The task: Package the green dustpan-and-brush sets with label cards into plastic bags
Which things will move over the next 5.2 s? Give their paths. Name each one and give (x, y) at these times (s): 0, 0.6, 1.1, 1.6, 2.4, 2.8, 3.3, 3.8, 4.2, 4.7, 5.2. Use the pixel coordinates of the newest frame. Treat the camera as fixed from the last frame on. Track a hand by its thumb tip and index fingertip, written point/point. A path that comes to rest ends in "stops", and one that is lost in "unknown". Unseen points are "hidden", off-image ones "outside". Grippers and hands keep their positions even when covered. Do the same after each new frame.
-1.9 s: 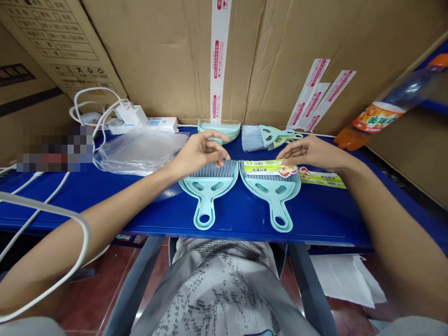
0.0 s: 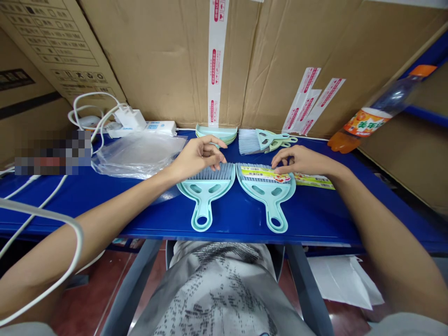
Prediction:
yellow-green label card: (313, 180) (313, 180) (318, 180) (291, 166) (226, 132) (233, 155) (241, 139) (215, 150) (205, 170) stops
left hand: (227, 162)/(225, 149) (227, 162)/(226, 149) (228, 162)/(225, 149) (227, 161)/(225, 149) (218, 140)/(224, 135) (229, 151)/(229, 137) (194, 105)/(216, 117) (209, 144)/(208, 142) (199, 166)/(198, 164) (198, 166)/(199, 166) (200, 169)/(200, 167)
right hand: (272, 173)/(273, 170) (285, 159)/(286, 158) (293, 179)/(296, 173) unknown

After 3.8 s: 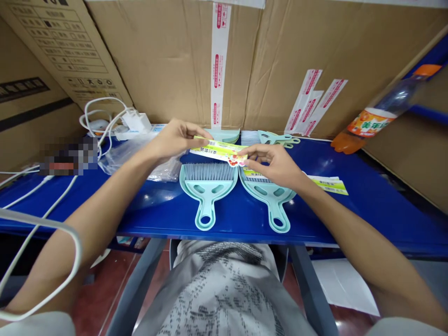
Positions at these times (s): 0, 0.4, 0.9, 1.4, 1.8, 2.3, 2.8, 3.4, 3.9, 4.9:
yellow-green label card: (218, 151) (208, 171) stops
stack of small green brushes: (267, 139) (267, 139) (267, 139) (267, 139) (267, 139) (267, 139) (268, 142) (263, 142) stops
left hand: (213, 146)/(212, 143) (202, 167)/(201, 165) (202, 167)/(202, 167) (204, 170)/(204, 168) (170, 137)/(169, 136) (179, 136)/(177, 134) (179, 130)/(179, 131) (183, 131)/(182, 132) (212, 148)/(210, 145) (217, 154)/(208, 157)
right hand: (241, 163)/(237, 159) (241, 168)/(234, 167) (233, 185)/(223, 177) (233, 185)/(226, 177) (239, 170)/(231, 165) (290, 123)/(285, 131) (295, 150)/(295, 133) (285, 150)/(284, 143) (280, 150)/(279, 142) (274, 141)/(274, 137)

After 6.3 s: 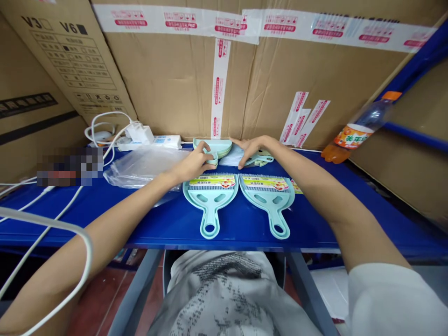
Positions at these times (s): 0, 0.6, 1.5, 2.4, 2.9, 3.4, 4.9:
green dustpan-and-brush set: (211, 196) (211, 196) (211, 196) (211, 196) (211, 196) (211, 196) (221, 169)
yellow-green label card: (211, 182) (211, 182) (211, 182) (211, 182) (211, 182) (211, 182) (228, 153)
left hand: (215, 167)/(211, 167) (215, 166)/(211, 167) (215, 167)/(212, 166) (216, 162)/(214, 152) (194, 133)/(190, 127) (208, 174)/(202, 177) (200, 210)/(207, 213)
right hand: (242, 171)/(230, 139) (248, 170)/(233, 140) (265, 167)/(262, 135) (300, 172)/(290, 162) (311, 197)/(287, 161) unknown

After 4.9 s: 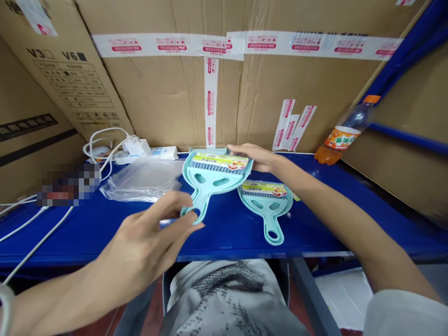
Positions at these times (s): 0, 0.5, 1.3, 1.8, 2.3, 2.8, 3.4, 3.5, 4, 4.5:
green dustpan-and-brush set: (214, 177) (251, 160) (254, 157) (256, 156) (257, 154) (249, 174) (225, 206) (221, 206) (228, 173) (239, 165)
yellow-green label card: (220, 161) (265, 152) (268, 153) (272, 153) (273, 152) (261, 168) (238, 193) (236, 195) (245, 172) (255, 165)
clear plastic bag: hidden hidden (148, 179) (153, 179) (177, 166) (197, 224) (183, 244) (178, 248) (193, 176) (210, 166)
left hand: (191, 220)/(199, 222) (220, 185)/(221, 183) (168, 151)/(163, 147) (154, 175)/(143, 171) (174, 146)/(169, 150) (220, 196)/(215, 196) (230, 191)/(229, 190) (220, 177)/(218, 181) (162, 133)/(171, 157) (200, 156)/(202, 152)
right hand: (223, 151)/(231, 162) (267, 148)/(257, 151) (265, 159)/(264, 153) (270, 158)/(273, 153) (273, 157)/(274, 150) (260, 170)/(260, 160) (235, 196)/(232, 183) (233, 196)/(232, 183) (243, 178)/(248, 165) (253, 168)/(258, 155)

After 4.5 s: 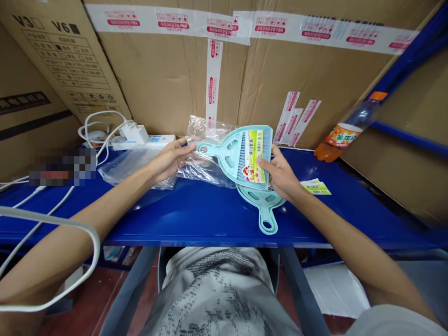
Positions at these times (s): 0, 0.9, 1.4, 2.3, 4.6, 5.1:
green dustpan-and-brush set: (238, 156) (240, 149) (242, 150) (239, 160) (235, 166) (229, 165)
yellow-green label card: (255, 157) (261, 148) (263, 148) (259, 158) (242, 171) (238, 173)
clear plastic bag: (209, 154) (210, 147) (213, 149) (211, 160) (214, 167) (215, 163)
left hand: (199, 145)/(202, 140) (198, 146)/(194, 141) (203, 152)/(191, 145) (200, 144)/(207, 151) (198, 154)/(198, 151) (194, 151)/(193, 149)
right hand: (252, 159)/(258, 146) (257, 160)/(259, 130) (258, 161)/(261, 131) (257, 171)/(253, 144) (247, 167)/(246, 162) (250, 162)/(250, 160)

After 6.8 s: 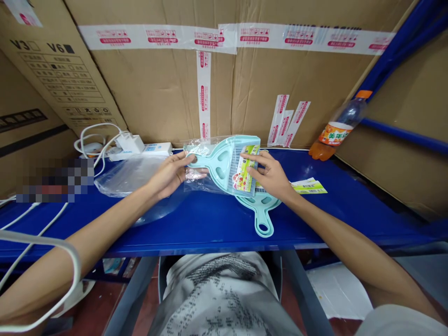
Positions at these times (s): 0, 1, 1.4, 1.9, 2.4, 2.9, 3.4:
green dustpan-and-brush set: (227, 165) (225, 165) (226, 162) (228, 164) (220, 163) (218, 164) (224, 169)
yellow-green label card: (245, 168) (239, 166) (238, 163) (237, 165) (233, 164) (232, 165) (238, 174)
clear plastic bag: (212, 167) (212, 168) (213, 166) (216, 169) (222, 165) (223, 165) (233, 174)
left hand: (197, 157)/(197, 159) (196, 163)/(197, 160) (194, 162)/(195, 159) (196, 162)/(199, 160) (188, 157)/(189, 155) (187, 155)/(186, 154) (192, 158)/(192, 158)
right hand: (247, 167)/(238, 154) (236, 175)/(233, 159) (254, 155)/(252, 152) (242, 165)/(241, 164) (249, 162)/(250, 165) (249, 165)/(258, 140) (256, 155)/(256, 151)

